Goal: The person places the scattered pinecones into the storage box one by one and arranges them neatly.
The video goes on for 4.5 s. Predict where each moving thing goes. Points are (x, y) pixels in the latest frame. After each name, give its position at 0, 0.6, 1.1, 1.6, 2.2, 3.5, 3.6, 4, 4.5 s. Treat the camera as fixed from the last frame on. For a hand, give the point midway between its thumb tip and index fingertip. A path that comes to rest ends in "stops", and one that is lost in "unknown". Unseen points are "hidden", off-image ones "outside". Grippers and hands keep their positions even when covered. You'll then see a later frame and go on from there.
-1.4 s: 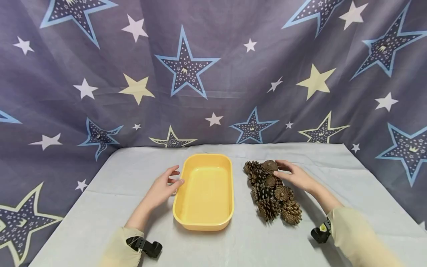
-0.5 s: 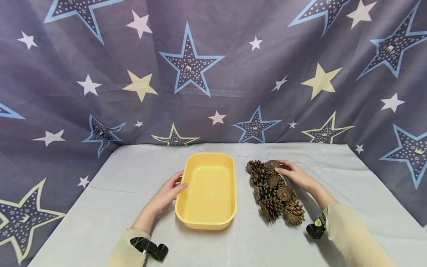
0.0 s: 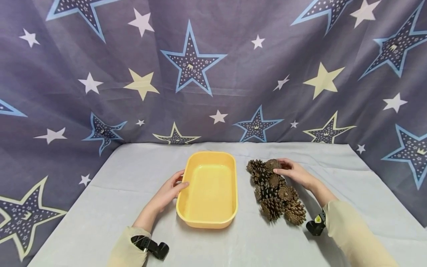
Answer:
brown pinecone: (274, 165) (276, 161) (273, 157) (260, 154) (247, 154) (214, 162) (213, 163) (208, 166) (205, 167)
right hand: (271, 164) (272, 159) (266, 153) (251, 151) (236, 152) (206, 163) (204, 164) (201, 167) (199, 169)

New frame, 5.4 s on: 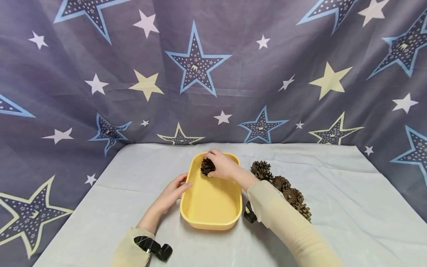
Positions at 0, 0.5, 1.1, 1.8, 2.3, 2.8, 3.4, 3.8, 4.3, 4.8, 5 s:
right hand: (201, 166) (199, 166) (203, 163) (222, 158) (234, 154) (250, 155) (257, 158) (258, 161) stops

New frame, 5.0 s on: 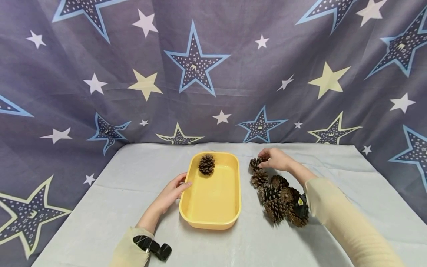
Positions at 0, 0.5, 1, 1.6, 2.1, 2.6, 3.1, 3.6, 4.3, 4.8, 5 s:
small brown pinecone: (258, 164) (257, 158) (251, 154) (237, 154) (228, 158) (226, 164) (224, 166) (224, 166) (227, 174) stops
right hand: (254, 160) (253, 155) (245, 151) (232, 151) (222, 155) (219, 161) (216, 163) (216, 164) (223, 156) (238, 157) (243, 160)

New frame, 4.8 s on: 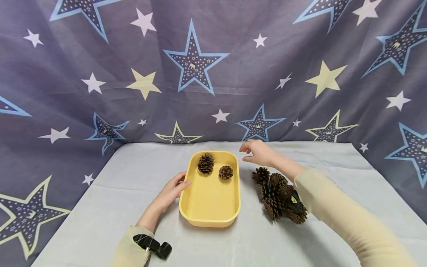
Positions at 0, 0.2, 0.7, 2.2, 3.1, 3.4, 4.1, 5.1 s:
brown pinecone: (261, 176) (261, 176) (261, 176) (260, 174) (257, 163) (253, 160) (242, 159) (216, 167)
right hand: (237, 155) (242, 158) (254, 163) (253, 171) (249, 161) (246, 158) (235, 158) (210, 166)

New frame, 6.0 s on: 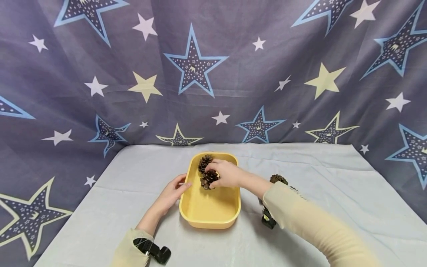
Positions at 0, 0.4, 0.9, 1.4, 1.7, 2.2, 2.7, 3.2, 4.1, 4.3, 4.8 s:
right hand: (203, 178) (201, 180) (196, 181) (196, 180) (197, 178) (206, 171) (223, 166) (244, 166) (269, 173) (272, 175) (274, 177)

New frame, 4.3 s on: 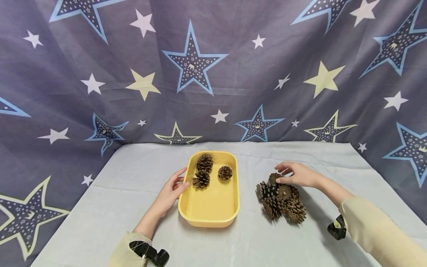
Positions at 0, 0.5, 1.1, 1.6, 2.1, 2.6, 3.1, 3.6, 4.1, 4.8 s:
brown pinecone: (276, 179) (276, 179) (276, 178) (277, 174) (275, 169) (271, 164) (262, 163) (250, 164) (237, 165) (225, 178)
right hand: (271, 174) (273, 176) (271, 175) (269, 173) (265, 168) (261, 164) (252, 164) (240, 164) (226, 168) (216, 180)

